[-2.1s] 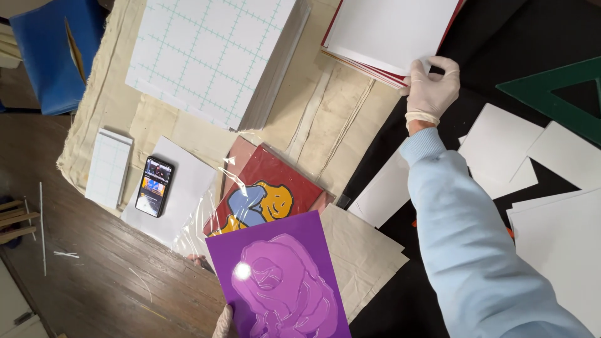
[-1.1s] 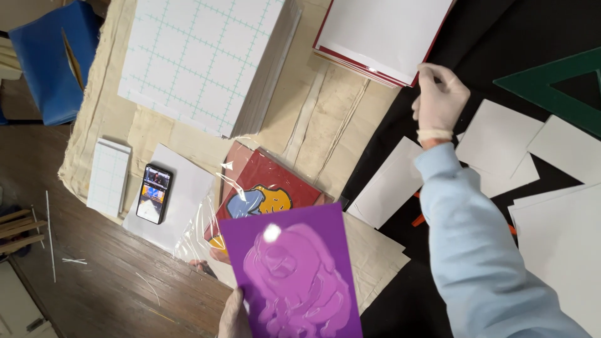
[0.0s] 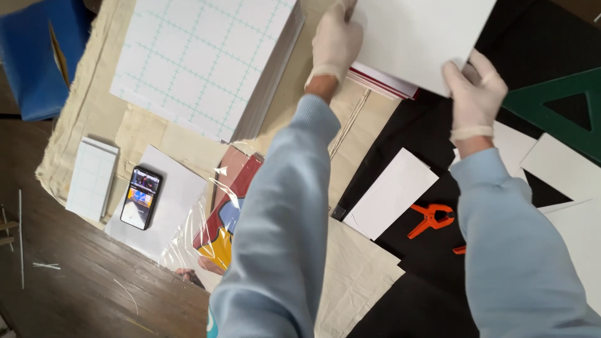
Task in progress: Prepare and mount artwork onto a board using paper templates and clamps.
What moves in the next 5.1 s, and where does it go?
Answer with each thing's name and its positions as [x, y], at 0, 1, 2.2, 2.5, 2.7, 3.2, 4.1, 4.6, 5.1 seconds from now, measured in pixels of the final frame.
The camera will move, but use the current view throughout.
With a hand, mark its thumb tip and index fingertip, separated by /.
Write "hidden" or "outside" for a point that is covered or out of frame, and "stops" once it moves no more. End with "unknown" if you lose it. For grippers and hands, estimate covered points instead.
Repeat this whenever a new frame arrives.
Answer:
purple artwork board with white back: [418, 30] [403, 29] [343, 28] stops
foam board with green grid liner: [202, 61] [202, 61] [211, 42] [216, 49] [232, 55] [426, 227] [462, 319] [444, 326] [417, 252]
left hand: [352, 24]/outside [353, 20]/[340, 3] [335, 310]/[327, 293] [320, 312]/[310, 295] [321, 317]/[310, 299] [308, 331]/[314, 322] outside outside [367, 331]/[374, 322]
right hand: [446, 68]/[458, 46] [417, 62]/[440, 42] [212, 67]/[224, 65] [205, 73]/[211, 60] [233, 98]/[236, 85] [451, 326]/[452, 304] outside outside outside/[449, 332]

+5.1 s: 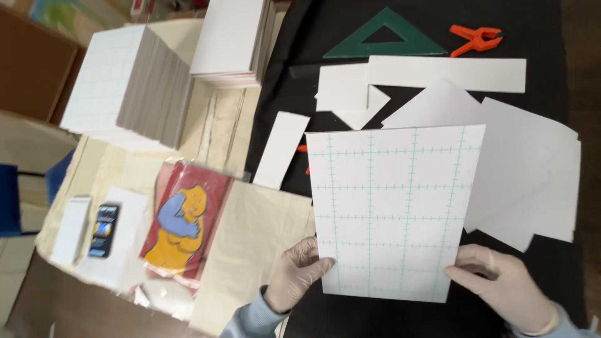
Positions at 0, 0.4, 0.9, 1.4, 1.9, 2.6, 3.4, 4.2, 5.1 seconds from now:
foam board with green grid liner: [392, 214] [391, 229] [359, 335] [339, 336] outside outside outside [383, 288] [388, 306]
left hand: [328, 259]/[333, 245] [324, 267]/[329, 250] [281, 320]/[287, 305] [271, 309]/[272, 300] [294, 329]/[291, 319] [303, 331]/[297, 319] [308, 328]/[303, 318] [310, 293]/[310, 268] [416, 291]/[440, 288]
right hand: [450, 268]/[448, 258] [450, 280]/[450, 268] outside outside outside outside outside [455, 332]/[458, 328] outside

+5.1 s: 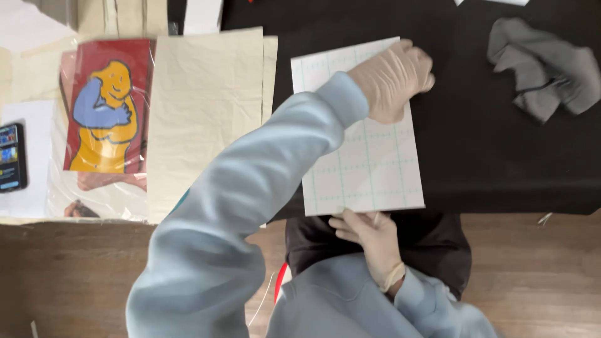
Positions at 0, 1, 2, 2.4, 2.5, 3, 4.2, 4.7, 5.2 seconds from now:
foam board with green grid liner: [364, 141] [346, 135] [346, 135] [346, 135] [346, 135] [346, 135] [340, 135] [338, 125] [339, 116]
left hand: [391, 99]/[419, 81] [344, 213]/[335, 169] [346, 218]/[334, 172] [338, 221]/[333, 170] [333, 222]/[333, 169] [325, 225]/[330, 168] [320, 192]/[325, 169] [321, 189]/[327, 169] [323, 178]/[331, 156]
right hand: [348, 214]/[340, 207] [378, 209]/[371, 180] [380, 212]/[373, 185] [383, 206]/[373, 188] [385, 206]/[376, 192] [377, 197]/[376, 186] [374, 193]/[374, 179] [373, 207]/[357, 195] [376, 206]/[372, 196]

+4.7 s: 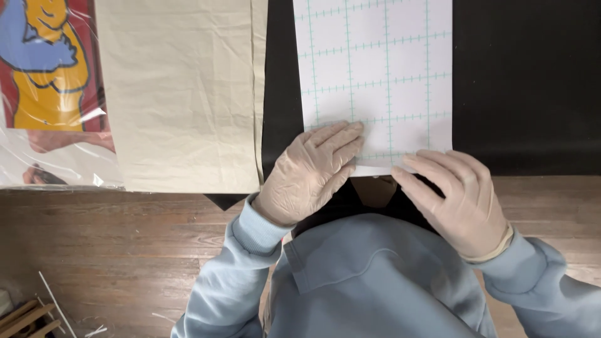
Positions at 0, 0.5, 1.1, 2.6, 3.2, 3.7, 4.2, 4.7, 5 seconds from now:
foam board with green grid liner: [376, 80] [381, 67] [376, 67] [378, 67] [381, 71] stops
left hand: [351, 166]/[358, 140] [354, 153]/[365, 123] [352, 144]/[361, 121] [356, 163]/[357, 135] [368, 192]/[370, 150] [374, 194]/[371, 149] [378, 200]/[373, 158] [375, 203]/[366, 161] [376, 199]/[365, 154]
right hand: [412, 186]/[395, 173] [419, 187]/[417, 176] [383, 201]/[392, 153] [370, 203]/[383, 150] [381, 197]/[386, 151] [379, 199]/[389, 152] [379, 202]/[390, 153] stops

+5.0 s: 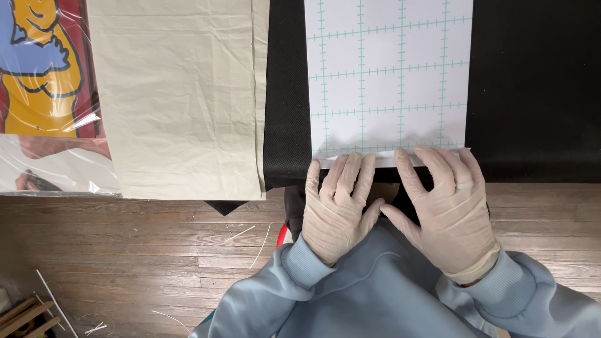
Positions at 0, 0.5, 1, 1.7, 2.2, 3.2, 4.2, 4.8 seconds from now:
left hand: [380, 200]/[370, 155] [387, 201]/[371, 150] [386, 201]/[370, 148] [387, 198]/[378, 152] [386, 200]/[373, 151] [367, 194]/[349, 154] [379, 205]/[364, 149] [360, 194]/[335, 153]
right hand: [382, 206]/[398, 154] [382, 207]/[399, 154] [382, 208]/[401, 154] [382, 209]/[394, 158] [390, 209]/[405, 156] [428, 207]/[449, 155] [394, 185]/[385, 157] [445, 177]/[437, 155]

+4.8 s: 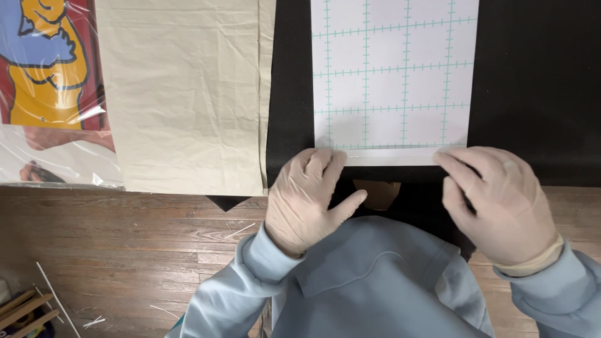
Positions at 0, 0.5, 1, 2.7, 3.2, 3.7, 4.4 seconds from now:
foam board with green grid liner: [393, 71] [384, 69] [384, 69] hidden hidden outside [472, 31]
white rectangular board strip: hidden hidden hidden outside [454, 127] [582, 104] [597, 88]
white rectangular board strip: hidden hidden hidden hidden [474, 88] [444, 129] [444, 129]
left hand: [362, 195]/[339, 153] [342, 176]/[313, 133] [393, 233]/[385, 192] outside [392, 147]/[428, 81] [582, 52]/outside [383, 171]/[361, 88]
right hand: [448, 180]/[440, 158] [501, 179]/[494, 159] outside unknown

